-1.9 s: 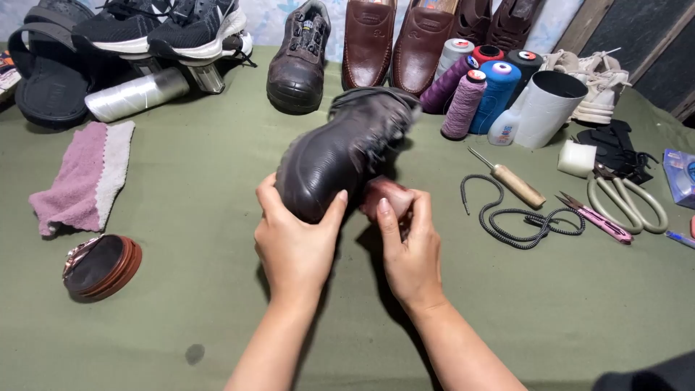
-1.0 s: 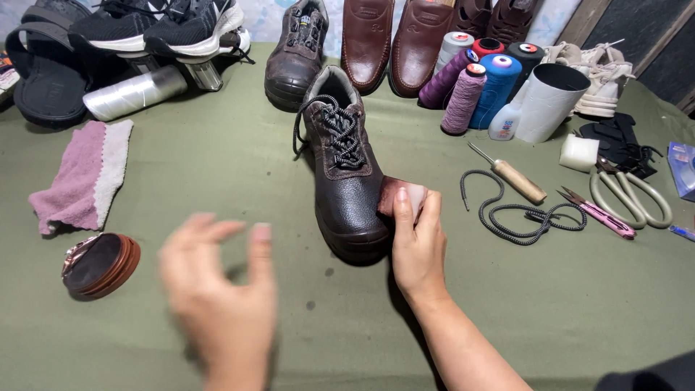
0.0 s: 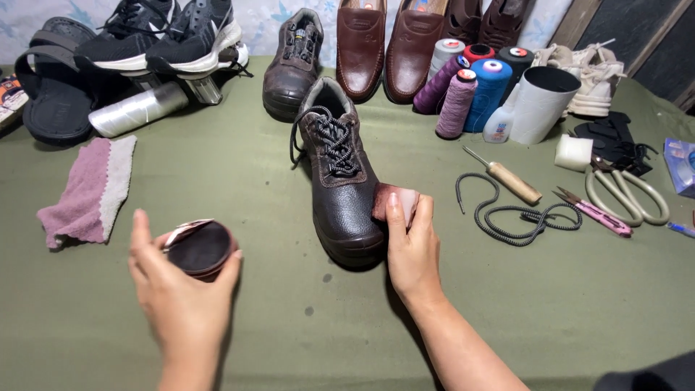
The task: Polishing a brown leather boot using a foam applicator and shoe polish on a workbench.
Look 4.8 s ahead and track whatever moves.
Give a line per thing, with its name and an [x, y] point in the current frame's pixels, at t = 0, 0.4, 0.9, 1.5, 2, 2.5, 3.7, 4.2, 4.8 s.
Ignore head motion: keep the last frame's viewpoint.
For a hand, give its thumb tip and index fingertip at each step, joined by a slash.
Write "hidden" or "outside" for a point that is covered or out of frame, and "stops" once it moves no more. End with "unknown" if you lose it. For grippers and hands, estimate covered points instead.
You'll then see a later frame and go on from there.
polish-stained foam applicator: [394, 203] [394, 203] [394, 202] [390, 203] [350, 222] [310, 243] [373, 198] [333, 199] [342, 200]
round shoe polish tin: [200, 249] [225, 251] [69, 257] [210, 205] [237, 229] [283, 238] [187, 190] stops
left hand: [235, 258]/[134, 215] [258, 265]/[162, 216] [106, 241]/[47, 260] [244, 217]/[156, 167] [276, 254]/[168, 188] [318, 271]/[242, 192] [369, 259]/[309, 198] [351, 264]/[318, 200] [355, 259]/[314, 201]
right hand: [395, 199]/[403, 218] [396, 199]/[403, 217] [396, 199]/[403, 216] [385, 206]/[398, 190] [339, 241]/[364, 204] [304, 263]/[321, 227] [360, 207]/[376, 188] [318, 213]/[336, 187] [333, 212]/[348, 187]

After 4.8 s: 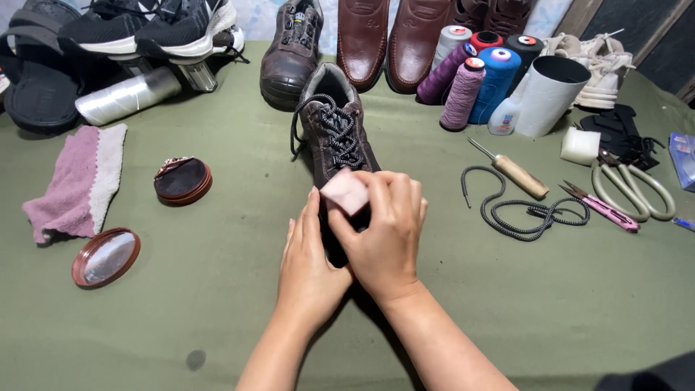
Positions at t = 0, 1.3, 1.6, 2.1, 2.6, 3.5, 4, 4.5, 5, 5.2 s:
polish-stained foam applicator: [345, 192] [348, 205] [357, 202] [380, 194] [365, 201] [368, 195] [385, 192] [370, 199] [350, 215] [391, 196]
left hand: [357, 253]/[315, 193] [352, 257]/[314, 193] [355, 262]/[314, 193] [361, 265]/[316, 193] [361, 262]/[316, 193] [358, 265]/[316, 193] [370, 263]/[315, 193] [355, 266]/[316, 194] [344, 262]/[315, 193] [372, 262]/[315, 193]
right hand: [337, 205]/[353, 179] [337, 215]/[353, 189] [344, 211]/[360, 190] [366, 196]/[388, 184] [350, 208]/[373, 191] [350, 202]/[376, 185] [367, 196]/[391, 182] [355, 205]/[380, 190] [338, 226]/[356, 205] [378, 200]/[397, 189]

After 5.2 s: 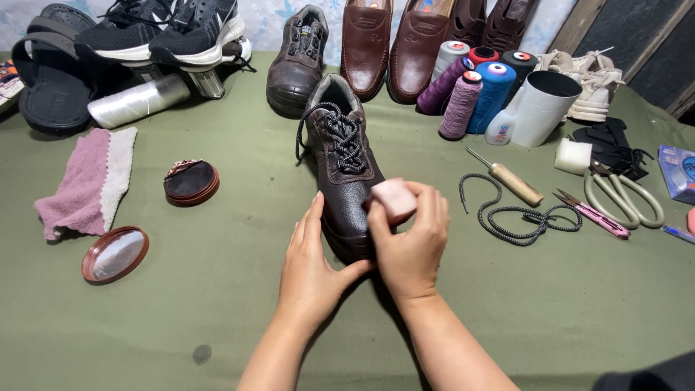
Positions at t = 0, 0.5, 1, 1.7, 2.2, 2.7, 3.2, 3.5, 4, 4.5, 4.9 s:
polish-stained foam applicator: [392, 200] [348, 225] [351, 224] [347, 226] [373, 212] [388, 202] [390, 200] [393, 200] [395, 198] [397, 199] [372, 212]
left hand: [372, 264]/[319, 196] [340, 254]/[318, 197] [336, 263]/[318, 197] [338, 254]/[317, 198] [356, 266]/[316, 199] [367, 266]/[317, 199] [372, 268]/[317, 199] [376, 266]/[318, 199] [379, 266]/[319, 199] [386, 263]/[319, 199] [365, 262]/[319, 198]
right hand: [380, 203]/[398, 192] [339, 234]/[355, 216] [341, 235]/[361, 213] [335, 234]/[353, 219] [355, 218]/[378, 206] [379, 202]/[396, 197] [382, 197]/[393, 196] [389, 197]/[393, 202] [391, 195]/[393, 203] [391, 197]/[396, 204] [359, 214]/[373, 203]

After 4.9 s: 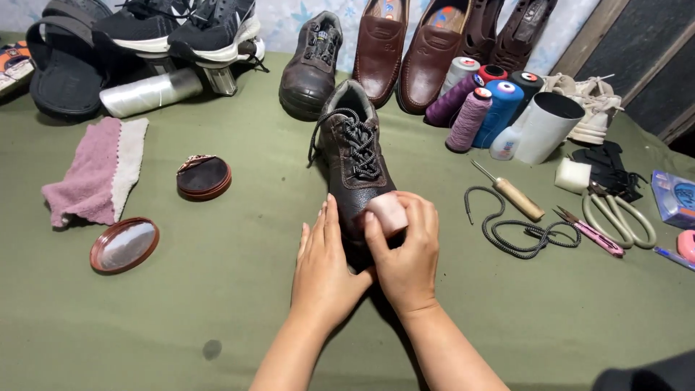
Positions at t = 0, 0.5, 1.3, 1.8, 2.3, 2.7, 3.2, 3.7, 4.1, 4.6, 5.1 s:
polish-stained foam applicator: [383, 215] [389, 219] [379, 227] [390, 220] [420, 208] [403, 213] [386, 218] [407, 207] [390, 212] [390, 212] [415, 199]
left hand: [370, 264]/[329, 199] [380, 271]/[331, 196] [368, 273]/[330, 197] [376, 271]/[332, 197] [393, 267]/[330, 199] [381, 270]/[331, 200] [376, 266]/[330, 199] [387, 269]/[333, 197] [381, 272]/[331, 198] [379, 271]/[332, 198] [391, 268]/[331, 197]
right hand: [371, 216]/[385, 207] [369, 221]/[393, 217] [364, 232]/[388, 223] [376, 224]/[399, 218] [409, 207]/[422, 214] [389, 215]/[409, 210] [375, 228]/[391, 204] [393, 207]/[412, 207] [371, 219]/[391, 209] [373, 220]/[391, 210] [398, 204]/[430, 183]

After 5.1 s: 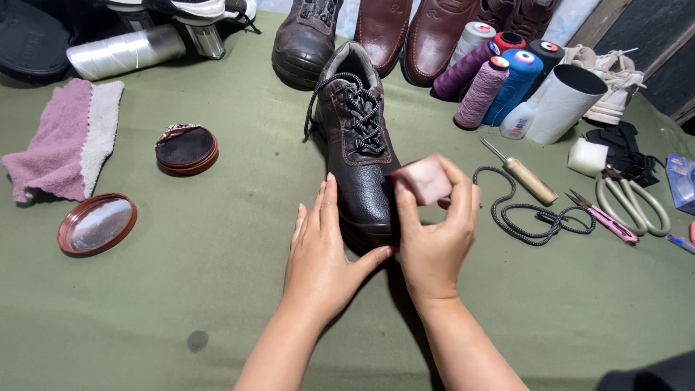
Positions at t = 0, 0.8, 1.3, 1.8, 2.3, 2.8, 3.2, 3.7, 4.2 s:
polish-stained foam applicator: [422, 180] [422, 175] [380, 159] [374, 204] [374, 202] [368, 174] [368, 183] [373, 181] [391, 162]
left hand: [392, 254]/[329, 175] [393, 252]/[328, 177] [390, 251]/[328, 178] [376, 251]/[329, 181] [374, 250]/[329, 179] [383, 252]/[329, 180] [386, 239]/[330, 161] [387, 218]/[375, 184] [392, 177]/[389, 149]
right hand: [403, 185]/[440, 162] [422, 188]/[415, 174] [369, 176]/[381, 131] [379, 222]/[369, 195] [376, 220]/[375, 193] [364, 187]/[362, 178] [360, 206]/[362, 183] [414, 217]/[444, 168] [459, 206]/[463, 177]

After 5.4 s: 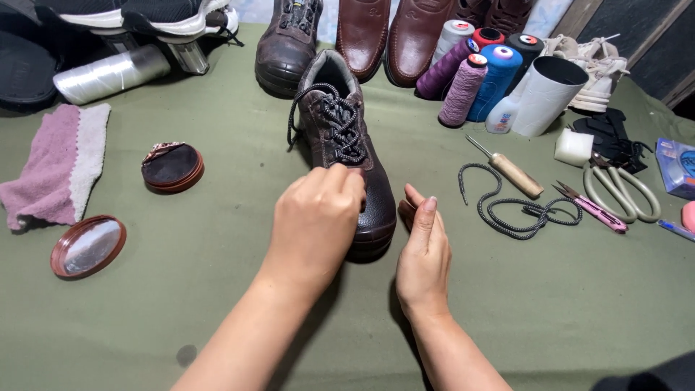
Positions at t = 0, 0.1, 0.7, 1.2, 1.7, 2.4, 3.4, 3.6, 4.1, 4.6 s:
left hand: [351, 182]/[347, 196] [355, 183]/[347, 195] [375, 189]/[373, 195] [387, 199]/[384, 206] [368, 201]/[363, 214] [370, 187]/[365, 201] [369, 199]/[364, 215] [366, 188]/[362, 197] [372, 190]/[367, 206] [368, 184]/[364, 195]

